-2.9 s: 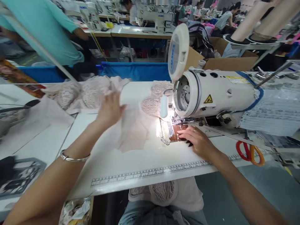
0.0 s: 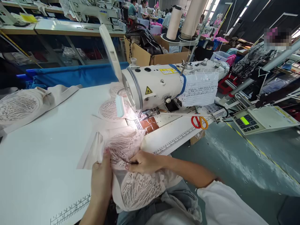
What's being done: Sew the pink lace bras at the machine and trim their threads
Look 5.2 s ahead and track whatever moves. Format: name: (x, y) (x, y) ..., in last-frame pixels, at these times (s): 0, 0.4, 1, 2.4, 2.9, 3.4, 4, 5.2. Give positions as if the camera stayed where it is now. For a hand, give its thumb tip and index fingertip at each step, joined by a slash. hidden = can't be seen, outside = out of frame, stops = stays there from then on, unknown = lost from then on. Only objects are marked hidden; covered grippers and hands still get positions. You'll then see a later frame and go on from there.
pale pink lace bra: (124, 166) (119, 165) (131, 158) (148, 145) (148, 144) (149, 144) (150, 144) (144, 139)
small thread snips with black blades: (133, 163) (127, 168) (148, 153) (147, 128) (145, 130) (145, 130) (146, 128) (142, 126)
right hand: (123, 172)/(138, 169) (119, 172)/(134, 172) (143, 156)/(145, 158) (147, 125)/(145, 125) (146, 126)/(141, 122) (147, 127)/(141, 122) (148, 126)/(144, 123) (147, 123)/(143, 125)

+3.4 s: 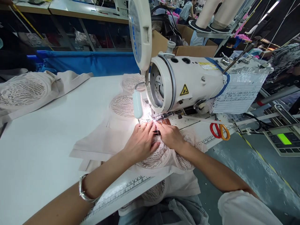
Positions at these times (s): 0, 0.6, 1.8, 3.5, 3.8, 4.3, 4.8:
pale pink lace bra: (165, 152) (166, 152) (161, 146) (159, 143) (160, 146) (163, 151) (161, 141)
pale pink lace bra: (157, 191) (157, 191) (157, 191) hidden (142, 192) (140, 200) (140, 200)
small thread snips with black blades: (157, 133) (159, 130) (156, 128) (168, 136) (169, 138) (171, 141) (173, 129)
left hand: (158, 141)/(155, 125) (158, 139)/(155, 128) (152, 134)/(152, 137) unknown
right hand: (160, 129)/(154, 122) (162, 128)/(157, 124) (162, 125)/(156, 127) (168, 138)/(167, 136) (169, 138)/(167, 137) (169, 139)/(170, 145) (170, 127)/(168, 126)

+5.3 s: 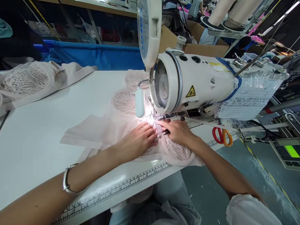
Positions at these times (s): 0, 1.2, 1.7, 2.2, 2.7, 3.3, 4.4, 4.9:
pale pink lace bra: (160, 141) (160, 137) (161, 138) (161, 137) (160, 132) (157, 128) (159, 130) (159, 130)
pale pink lace bra: (127, 96) (127, 96) (127, 96) (127, 96) (127, 96) hidden (64, 86) (93, 144)
small thread snips with black blades: (166, 132) hidden (173, 131) (173, 137) (170, 130) (186, 120) (117, 111) (145, 151)
left hand: (157, 139)/(157, 137) (156, 138)/(155, 130) (156, 137)/(153, 131) (157, 139)/(156, 131) (153, 132)/(154, 125) unknown

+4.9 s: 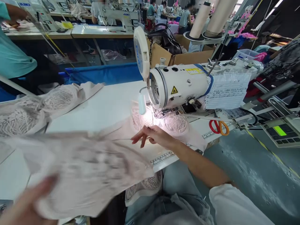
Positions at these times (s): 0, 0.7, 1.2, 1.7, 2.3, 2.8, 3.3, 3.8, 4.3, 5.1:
pale pink lace bra: (112, 134) (155, 205) (170, 221) outside (184, 220) (176, 200) (174, 195) (170, 189) (179, 205) (181, 194)
small thread snips with black blades: (148, 137) (180, 202) (186, 170) (186, 166) (201, 189) (190, 198) (204, 180) (196, 169) (190, 187) (193, 171)
right hand: (137, 131)/(135, 146) (178, 190)/(176, 199) (179, 177)/(184, 181) (179, 170)/(188, 176) (192, 207)/(193, 206) (181, 188)/(176, 196) (193, 184)/(194, 185) (186, 169)/(186, 170) (183, 195)/(185, 195) (184, 180)/(185, 179)

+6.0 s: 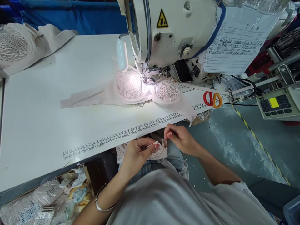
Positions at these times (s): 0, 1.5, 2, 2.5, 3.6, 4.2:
pale pink lace bra: (157, 151) (167, 179) (136, 150) (140, 146) (133, 150) (133, 150)
small thread snips with black blades: hidden (201, 166) (159, 138) (155, 147) hidden (158, 93)
right hand: (167, 133)/(165, 141) (207, 210)/(188, 177) (160, 137)/(159, 138) (156, 145)/(152, 145) (161, 82)/(163, 84) (163, 88)/(150, 89)

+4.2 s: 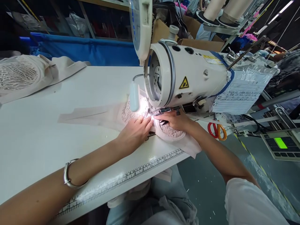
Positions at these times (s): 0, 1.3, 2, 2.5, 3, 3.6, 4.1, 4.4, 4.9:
pale pink lace bra: (153, 122) (150, 121) (152, 121) (155, 123) (153, 123) (151, 122) (148, 122) (149, 121) (150, 128)
small thread snips with black blades: (164, 123) (162, 119) (158, 117) (159, 117) (160, 123) (161, 124) (160, 125) (160, 125) (164, 127)
left hand: (145, 131)/(152, 121) (138, 120)/(147, 117) (153, 131)/(149, 125) (152, 130)/(153, 123) (150, 129)/(153, 122) (144, 124)/(150, 119) (138, 119)/(149, 118) (150, 129)/(155, 126) (151, 128)/(155, 129)
right hand: (169, 118)/(155, 118) (159, 120)/(160, 120) (158, 118)/(156, 116) (161, 119)/(157, 115) (166, 121)/(154, 118) (167, 122)/(155, 119) (165, 123)/(154, 120) (163, 123)/(154, 121) (163, 121)/(158, 126)

